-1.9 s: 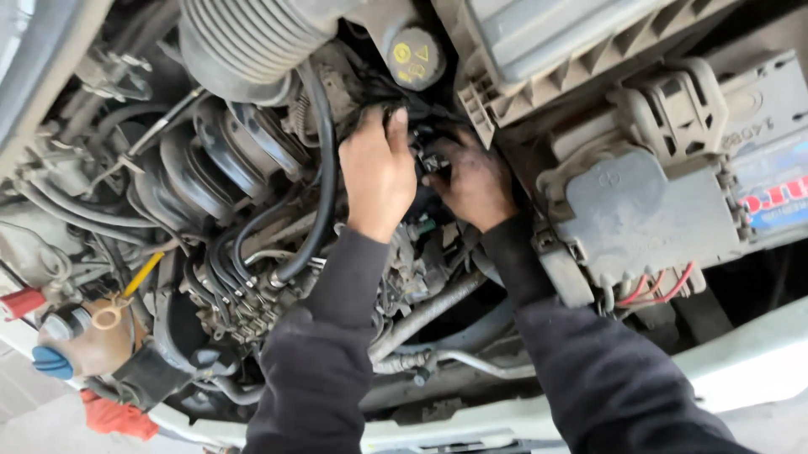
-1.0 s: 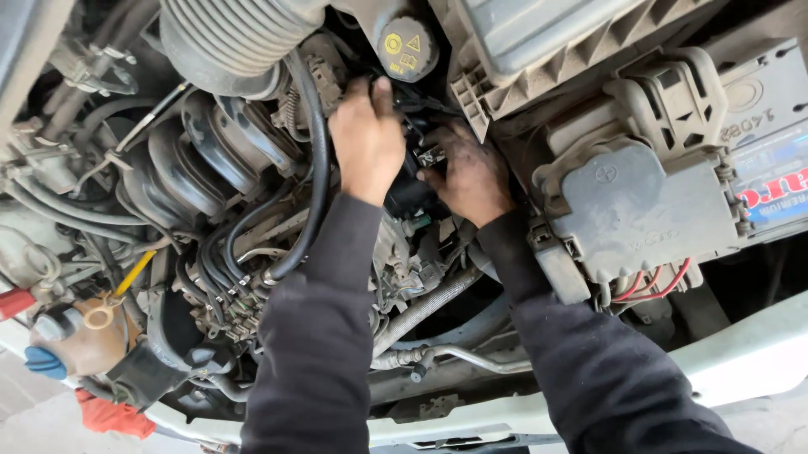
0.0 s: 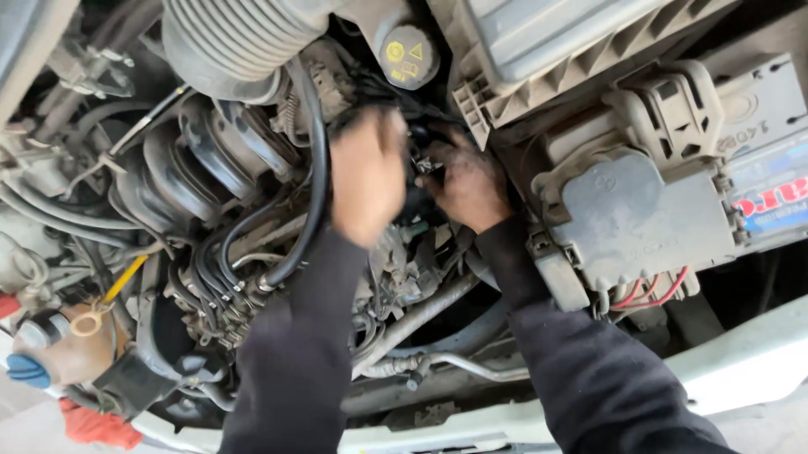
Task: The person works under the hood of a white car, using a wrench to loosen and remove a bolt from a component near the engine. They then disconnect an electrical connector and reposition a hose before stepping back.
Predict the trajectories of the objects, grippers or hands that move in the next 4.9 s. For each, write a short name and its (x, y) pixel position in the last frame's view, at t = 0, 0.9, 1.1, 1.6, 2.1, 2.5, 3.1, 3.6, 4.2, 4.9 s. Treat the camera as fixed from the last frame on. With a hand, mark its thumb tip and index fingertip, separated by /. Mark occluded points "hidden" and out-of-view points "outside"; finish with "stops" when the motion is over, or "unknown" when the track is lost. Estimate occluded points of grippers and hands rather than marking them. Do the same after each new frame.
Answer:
small metal wrench: (409, 144) (412, 152) (403, 133) (406, 132) (403, 134) (398, 144) (416, 158) stops
left hand: (399, 113)/(389, 128) (407, 131)/(399, 131) (390, 85)/(382, 99) (394, 90)/(386, 105) (395, 94)/(388, 104) (388, 128)/(387, 127) (412, 160)/(402, 151) (404, 132)/(395, 128) (411, 170)/(403, 155) (411, 157)/(405, 145)

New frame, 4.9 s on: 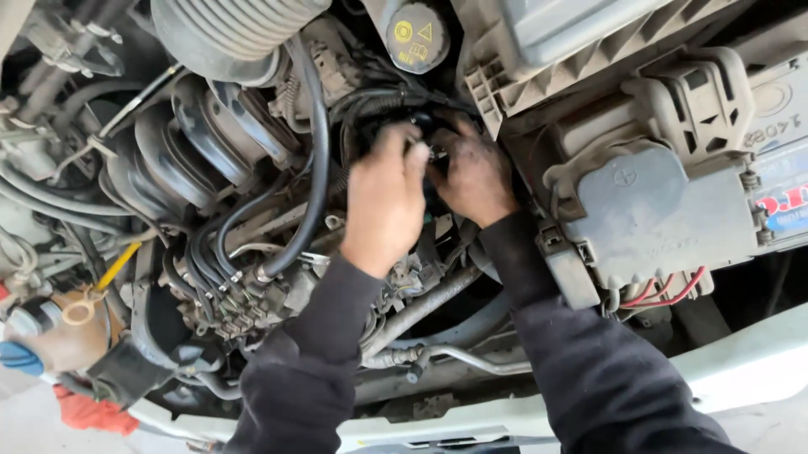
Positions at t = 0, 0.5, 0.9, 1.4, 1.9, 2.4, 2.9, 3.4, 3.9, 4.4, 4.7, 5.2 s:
small metal wrench: (423, 148) (410, 125) (413, 126) (418, 144) (404, 122) (419, 138) (427, 138) (411, 136) (416, 123) (424, 135) (413, 112) (402, 115)
left hand: (420, 145)/(414, 132) (393, 86)/(384, 104) (412, 103)/(405, 93) (428, 136)/(411, 128) (389, 78)/(381, 91) (419, 132)/(406, 121) (431, 140)/(418, 121) (406, 119)/(399, 118) (413, 91)/(401, 87) (423, 131)/(410, 120) (411, 77)/(401, 79) (399, 84)/(398, 81)

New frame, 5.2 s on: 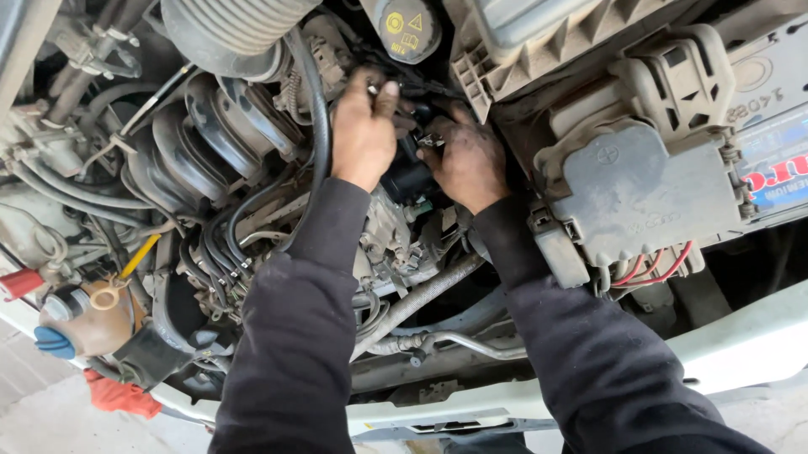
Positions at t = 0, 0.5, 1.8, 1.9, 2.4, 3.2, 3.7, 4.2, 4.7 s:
small metal wrench: (400, 115) (423, 142) (409, 114) (405, 121) (426, 138) (422, 133) (423, 141) (413, 129) (400, 116)
left hand: (395, 85)/(395, 82) (426, 140)/(417, 128) (405, 75)/(391, 68) (402, 93)/(399, 87) (421, 130)/(411, 125) (424, 127)/(409, 116) (417, 141)/(417, 122) (407, 105)/(398, 101) (399, 86)/(391, 85)

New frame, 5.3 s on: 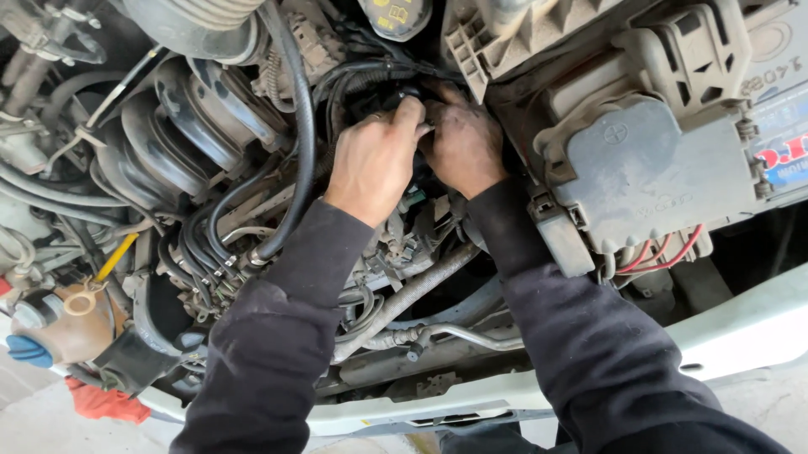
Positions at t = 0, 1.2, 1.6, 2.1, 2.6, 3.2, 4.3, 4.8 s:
small metal wrench: (423, 124) (401, 106) (417, 114) (422, 118) (409, 104) (405, 106) (416, 99) (415, 99)
left hand: (423, 124)/(411, 119) (398, 79)/(385, 73) (414, 103)/(404, 79) (419, 107)/(408, 96) (403, 76)/(393, 64) (411, 89)/(394, 87) (398, 86)/(393, 89) (414, 115)/(405, 121)
right hand: (426, 134)/(426, 114) (413, 142)/(423, 109) (415, 137)/(430, 99) (430, 125)/(434, 106) (426, 129)/(425, 104) (425, 129)/(435, 108) (426, 125)/(432, 102) (443, 129)/(438, 116)

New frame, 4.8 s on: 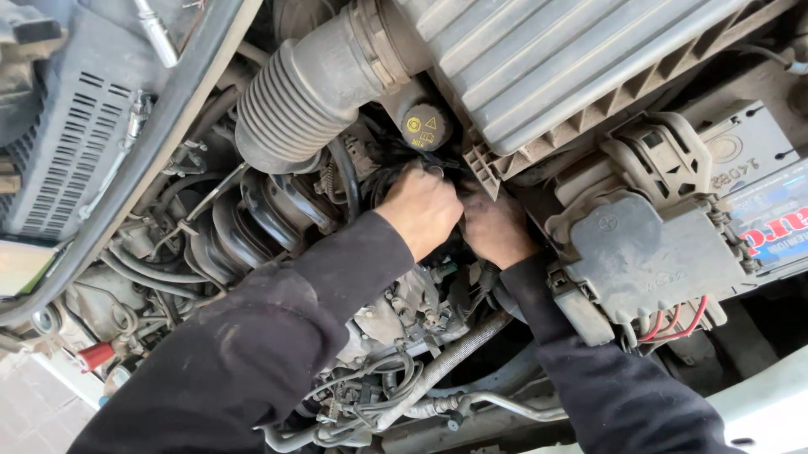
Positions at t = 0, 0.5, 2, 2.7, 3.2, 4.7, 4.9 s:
left hand: (444, 213)/(437, 217) (427, 209)/(417, 189) (451, 207)/(447, 206) (488, 194)/(485, 184) (429, 216)/(418, 208) (419, 222)/(411, 218) (422, 212)/(412, 202)
right hand: (468, 219)/(463, 208) (463, 217)/(457, 198) (476, 235)/(482, 232) (487, 193)/(481, 181) (457, 229)/(457, 209) (446, 223)/(451, 206) (451, 223)/(453, 208)

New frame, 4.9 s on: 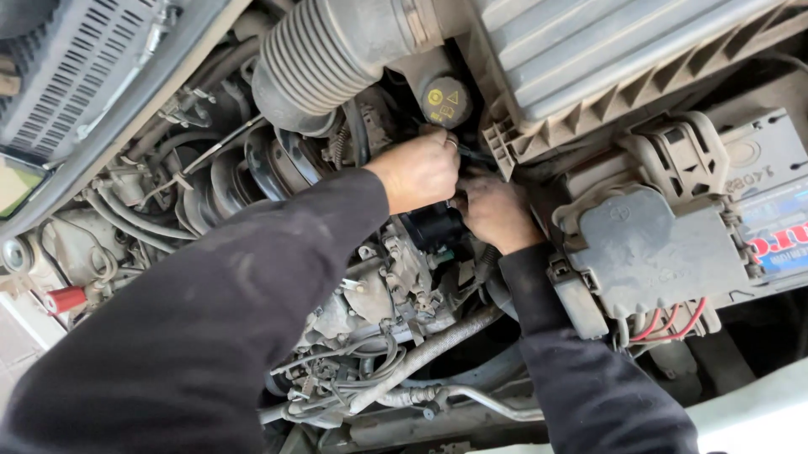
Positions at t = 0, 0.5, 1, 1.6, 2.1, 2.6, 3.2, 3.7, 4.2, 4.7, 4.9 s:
small metal wrench: (454, 179) (457, 181) (471, 173) (464, 179) (476, 172) (461, 171) (479, 173) (465, 173) stops
left hand: (434, 185)/(425, 174) (431, 199)/(420, 186) (447, 200)/(438, 190) (441, 196)/(432, 182) (443, 199)/(437, 188) (443, 183)/(435, 169) (452, 203)/(444, 198) (440, 180)/(431, 169) (456, 214)/(448, 207) (440, 185)/(433, 179) (438, 179)/(433, 171)
right hand: (458, 204)/(461, 190) (457, 200)/(461, 187) (468, 205)/(468, 202) (465, 206)/(467, 202) (472, 204)/(475, 202) (464, 202)/(465, 191) stops

